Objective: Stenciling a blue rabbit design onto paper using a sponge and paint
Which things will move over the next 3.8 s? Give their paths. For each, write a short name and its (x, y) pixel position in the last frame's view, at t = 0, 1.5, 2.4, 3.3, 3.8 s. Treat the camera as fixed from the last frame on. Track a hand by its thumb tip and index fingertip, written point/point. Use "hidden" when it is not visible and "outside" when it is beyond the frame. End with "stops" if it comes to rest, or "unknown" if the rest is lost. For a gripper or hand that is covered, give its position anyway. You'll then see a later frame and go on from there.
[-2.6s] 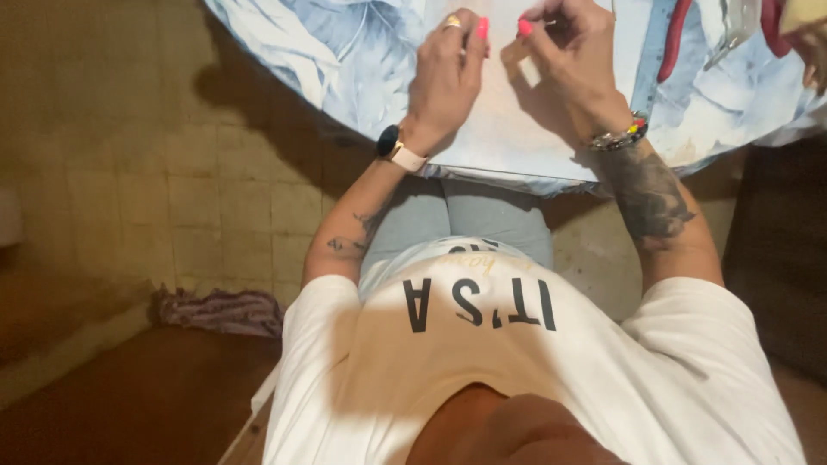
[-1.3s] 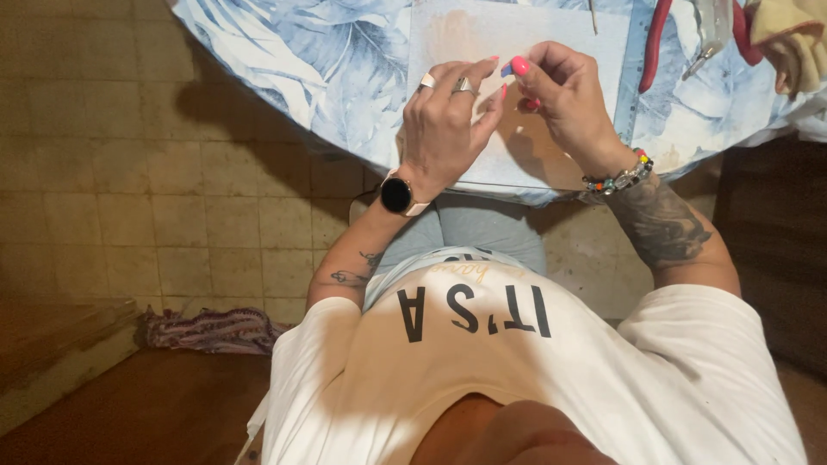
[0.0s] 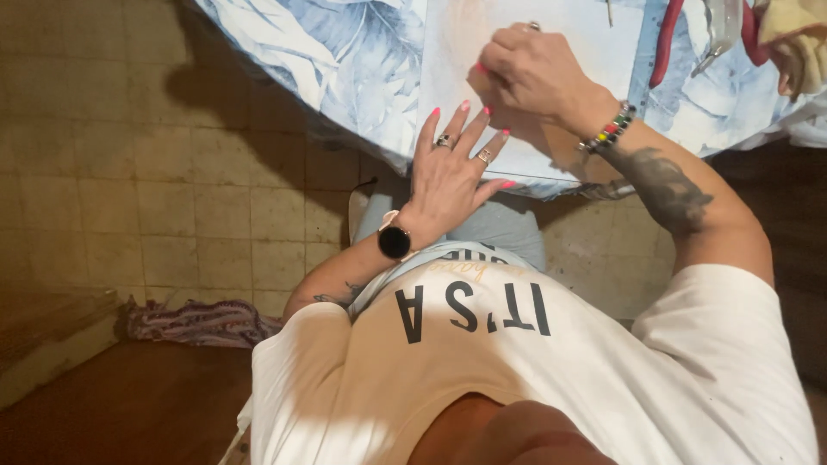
left hand: (510, 181)/(504, 132) (518, 179)/(510, 126) (527, 140)/(527, 92) (513, 171)/(509, 123) (514, 180)/(507, 122)
right hand: (492, 71)/(502, 70) (578, 104)/(583, 106) (535, 92)/(527, 113) (549, 120)/(566, 129) unknown

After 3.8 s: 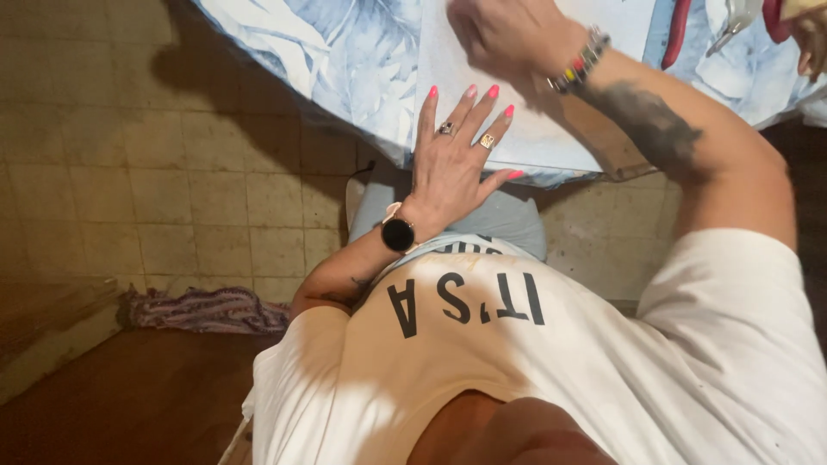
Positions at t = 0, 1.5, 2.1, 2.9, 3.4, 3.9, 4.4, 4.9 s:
small blue piece: hidden (520, 106) (504, 115) hidden hidden hidden hidden (510, 111)
left hand: (517, 171)/(509, 109) (504, 123)/(518, 88) (499, 120)/(504, 97) (486, 171)/(473, 127) (488, 177)/(474, 124) (486, 179)/(473, 121) (497, 150)/(487, 109) (503, 120)/(509, 103)

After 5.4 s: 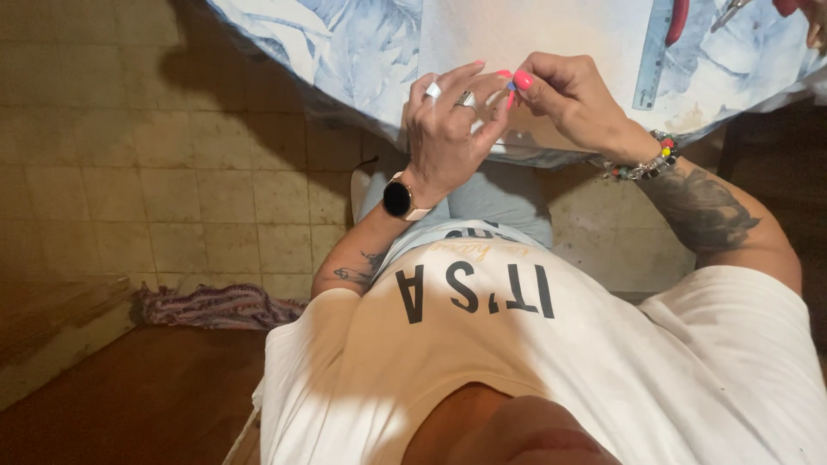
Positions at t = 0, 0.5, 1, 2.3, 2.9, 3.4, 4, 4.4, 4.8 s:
small blue piece: (512, 87) hidden hidden (504, 71) (501, 79) hidden hidden hidden (500, 75)
left hand: (501, 93)/(502, 92) (495, 138)/(484, 100) (495, 147)/(481, 103) (497, 81)/(496, 71) (495, 86)/(497, 76) (497, 135)/(478, 85) (497, 151)/(472, 88) (501, 109)/(481, 63) (495, 83)/(487, 93)
right hand: (516, 78)/(522, 104) (527, 85)/(549, 96) (448, 17)/(462, 27) (507, 58)/(510, 78) (504, 72)/(515, 98) (530, 94)/(548, 92) (493, 79)/(503, 73) (542, 42)/(553, 61) (504, 63)/(514, 95)

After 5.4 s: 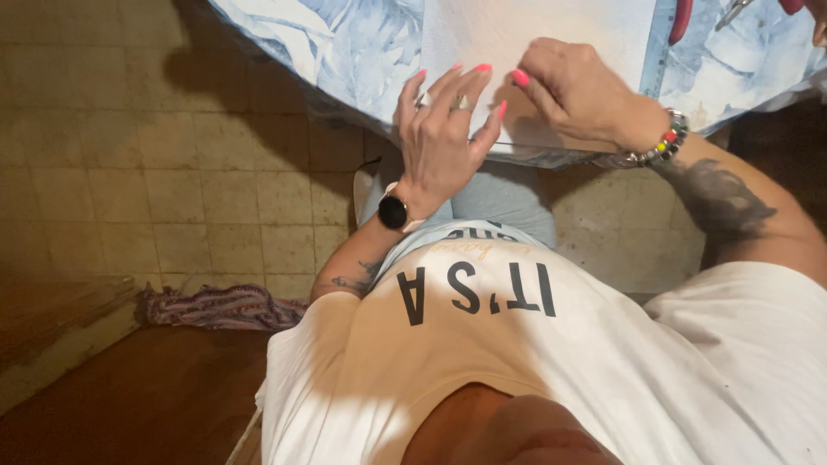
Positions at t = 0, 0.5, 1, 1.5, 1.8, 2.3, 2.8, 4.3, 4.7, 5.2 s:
left hand: (498, 104)/(490, 73) (503, 148)/(481, 90) (502, 151)/(481, 89) (501, 151)/(480, 89) (502, 153)/(481, 92) (501, 154)/(479, 89) (500, 156)/(480, 92) (498, 78)/(503, 44) (493, 82)/(498, 52) (477, 104)/(480, 98)
right hand: (521, 76)/(535, 84) (452, 24)/(469, 27) (540, 100)/(541, 97) (523, 90)/(541, 91) (472, 49)/(495, 55) (515, 98)/(535, 101) (459, 18)/(479, 29) (515, 49)/(513, 80) (507, 60)/(514, 81) (493, 65)/(516, 73)

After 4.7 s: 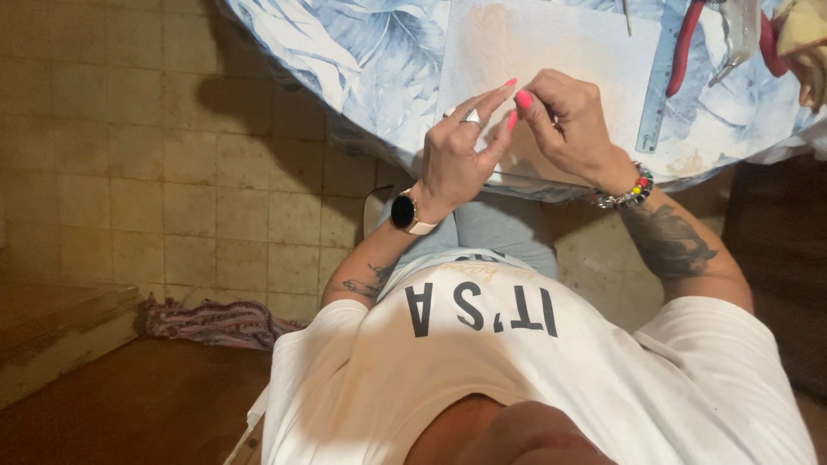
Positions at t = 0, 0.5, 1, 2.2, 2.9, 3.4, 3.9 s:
left hand: (505, 114)/(511, 88) (489, 134)/(493, 129) (537, 129)/(522, 111) (514, 114)/(519, 87) (517, 122)/(518, 100) (517, 104)/(501, 132) (517, 107)/(500, 138)
right hand: (519, 95)/(524, 115) (505, 100)/(526, 108) (538, 119)/(546, 130) (531, 92)/(527, 109) (531, 100)/(531, 119) (530, 106)/(530, 124) (533, 105)/(534, 128)

